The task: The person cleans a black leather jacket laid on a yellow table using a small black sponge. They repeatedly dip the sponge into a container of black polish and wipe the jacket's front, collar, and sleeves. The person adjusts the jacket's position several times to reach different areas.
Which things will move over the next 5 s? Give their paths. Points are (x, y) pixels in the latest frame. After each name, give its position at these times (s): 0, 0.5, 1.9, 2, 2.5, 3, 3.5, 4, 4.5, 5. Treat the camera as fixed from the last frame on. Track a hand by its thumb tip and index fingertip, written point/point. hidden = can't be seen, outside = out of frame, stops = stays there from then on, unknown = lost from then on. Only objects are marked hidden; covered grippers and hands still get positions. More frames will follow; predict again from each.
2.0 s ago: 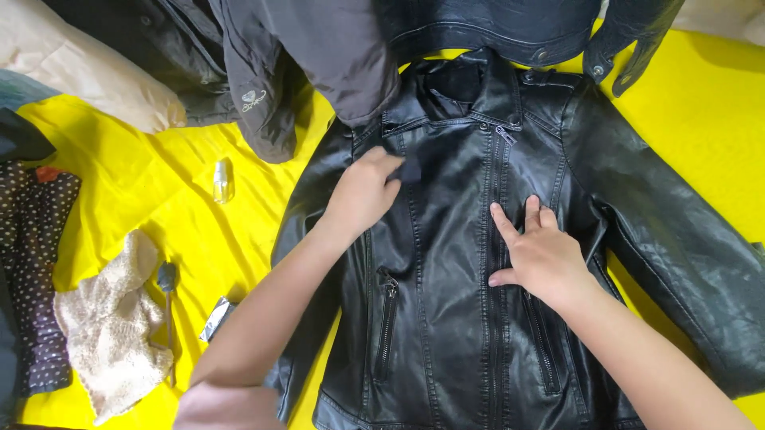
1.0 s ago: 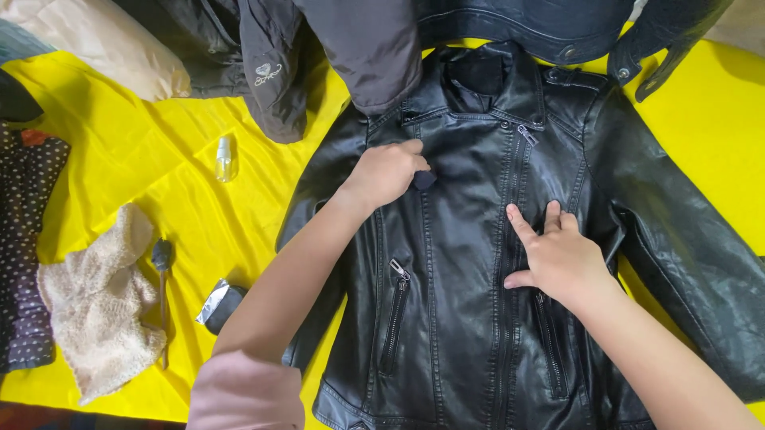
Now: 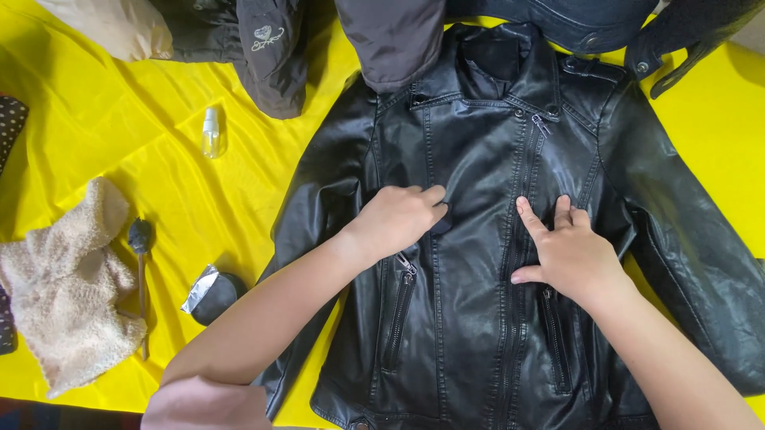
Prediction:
small black sponge: (435, 210) (444, 220) (191, 321) (194, 324) (169, 331) (450, 232) (515, 191) (479, 104) (429, 104) (445, 94)
left hand: (419, 216)/(438, 211) (431, 206)/(448, 219) (193, 338)/(190, 311) (186, 340)/(194, 319) (185, 343)/(185, 323) (454, 247)/(467, 221) (503, 182)/(507, 186) (469, 102)/(470, 107) (426, 102)/(421, 113) (438, 92)/(437, 100)
right hand: (510, 278)/(522, 199) (515, 280)/(525, 201) (515, 270)/(529, 191) (515, 268)/(529, 190) (508, 279)/(519, 197) (514, 278)/(530, 203) (524, 279)/(538, 207) (518, 276)/(534, 199) (525, 278)/(536, 207) (525, 276)/(536, 208)

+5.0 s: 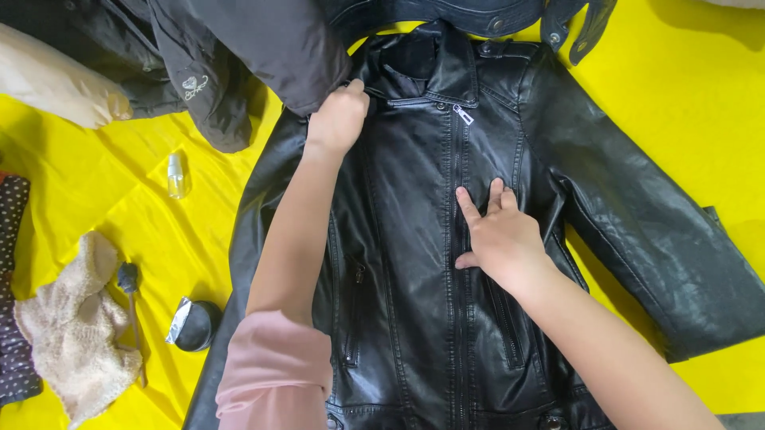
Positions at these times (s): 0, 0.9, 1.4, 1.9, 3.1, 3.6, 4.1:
small black sponge: (367, 104) (376, 180) (370, 167) (371, 177) (437, 149) (429, 122) (400, 121)
left hand: (360, 104)/(362, 111) (374, 173)/(366, 183) (370, 158)/(369, 170) (375, 179)/(379, 178) (436, 153)/(433, 163) (428, 126)/(426, 137) (397, 113)/(395, 118)

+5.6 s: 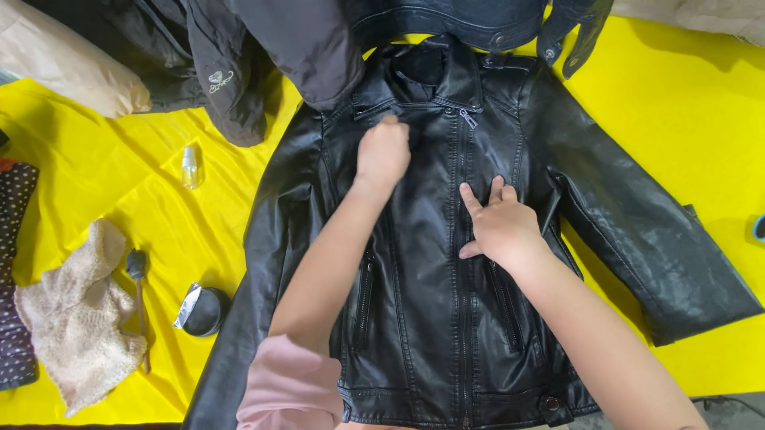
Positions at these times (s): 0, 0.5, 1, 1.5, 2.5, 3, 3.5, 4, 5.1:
small black sponge: (402, 133) (420, 231) (394, 200) (399, 194) (442, 132) (442, 165) (400, 228) (398, 281) (413, 396)
left hand: (399, 139)/(402, 144) (417, 223)/(412, 230) (389, 191)/(384, 202) (396, 187)/(393, 197) (431, 127)/(435, 136) (433, 166)/(433, 178) (399, 226)/(406, 235) (399, 278)/(398, 288) (412, 400)/(422, 378)
right hand: (462, 255)/(465, 190) (461, 257)/(464, 190) (462, 256)/(463, 188) (464, 256)/(465, 189) (464, 254)/(466, 190) (462, 257)/(464, 191) (461, 258)/(463, 189) (459, 258)/(462, 191) outside

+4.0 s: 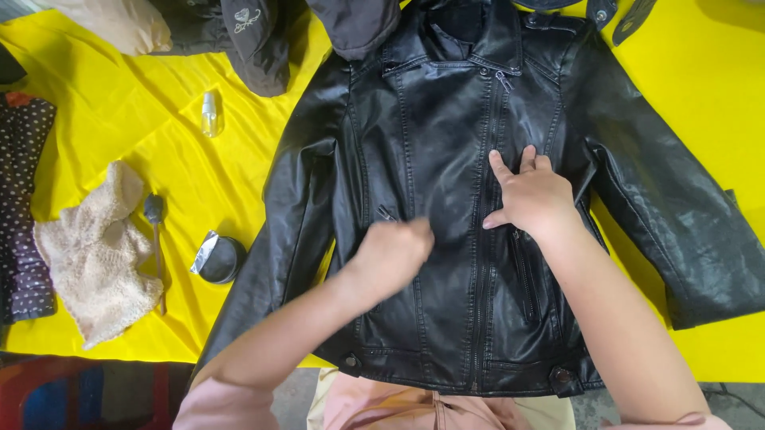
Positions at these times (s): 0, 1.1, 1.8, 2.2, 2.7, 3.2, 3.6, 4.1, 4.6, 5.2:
small black sponge: (424, 242) (433, 354) (259, 358) (258, 339) (277, 328) (302, 329) (401, 288) (455, 74) (477, 67) (494, 38)
black leather jacket: (461, 192) (461, 192) (466, 208) (466, 209) (477, 216) (484, 217) (490, 212) (490, 212) (475, 208) (476, 196)
left hand: (426, 240)/(423, 249) (431, 357)/(442, 337) (259, 367)/(266, 341) (255, 347)/(262, 340) (276, 339)/(273, 324) (302, 339)/(304, 325) (401, 296)/(393, 282) (452, 79)/(444, 60) (451, 43)/(470, 42) (471, 52)/(476, 30)
right hand: (488, 225)/(497, 157) outside/(551, 413) (562, 377)/(554, 355) (598, 376)/(609, 335) (664, 359)/(666, 309) (685, 389)/(652, 318) (689, 375)/(665, 316) (679, 369)/(658, 316) (653, 376)/(636, 354) (626, 352)/(623, 323)

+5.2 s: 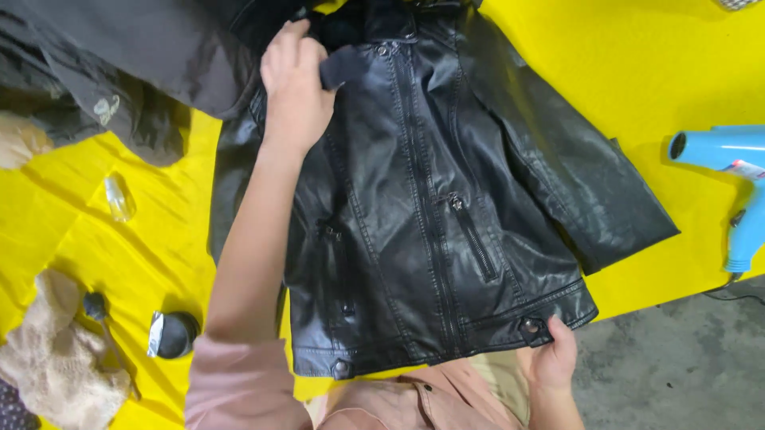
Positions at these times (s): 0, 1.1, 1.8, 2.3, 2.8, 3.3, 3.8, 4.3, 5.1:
small black sponge: (342, 67) (219, 354) (87, 391) (92, 395) (114, 397) (119, 411) (125, 372) (150, 353) (185, 240)
left hand: (326, 84)/(320, 66) (244, 349)/(220, 340) (113, 397)/(87, 386) (110, 400)/(95, 390) (125, 396)/(106, 393) (120, 413)/(122, 402) (126, 380)/(114, 373) (147, 366)/(148, 361) (183, 243)/(194, 220)
right hand: (553, 316)/(548, 287) (567, 293)/(582, 292) (574, 290)/(588, 295) unknown

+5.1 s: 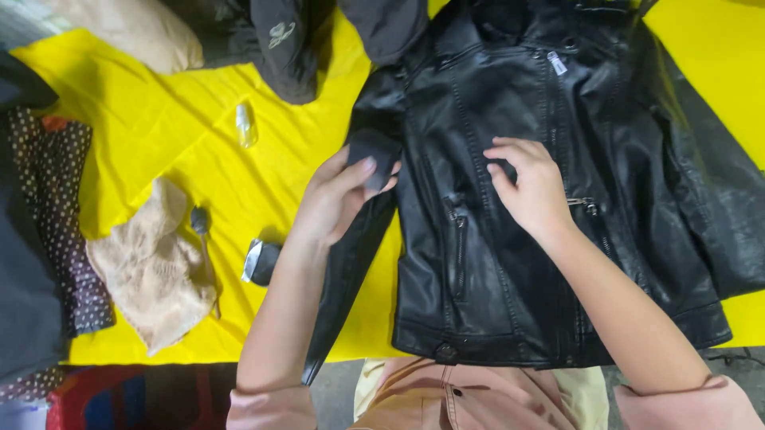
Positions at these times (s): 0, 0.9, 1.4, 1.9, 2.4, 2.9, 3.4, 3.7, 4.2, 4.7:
small black sponge: (373, 159) (439, 108) (428, 102) (424, 59) (444, 65) (430, 77) (448, 103) (460, 118) (464, 106) (454, 107)
left hand: (378, 158)/(382, 143) (427, 106)/(436, 110) (426, 94)/(425, 96) (422, 70)/(421, 69) (443, 83)/(437, 85) (437, 87)/(428, 94) (440, 61)/(437, 67) (462, 131)/(459, 133) (462, 121)/(461, 128) (455, 128)/(456, 133)
right hand: (491, 165)/(484, 157) (494, 66)/(459, 52) (479, 73)/(458, 58) (477, 76)/(463, 57) (475, 74)/(464, 57) (477, 73)/(465, 60) (477, 71)/(467, 59) (482, 62)/(477, 56) (486, 76)/(459, 57) (470, 82)/(459, 55)

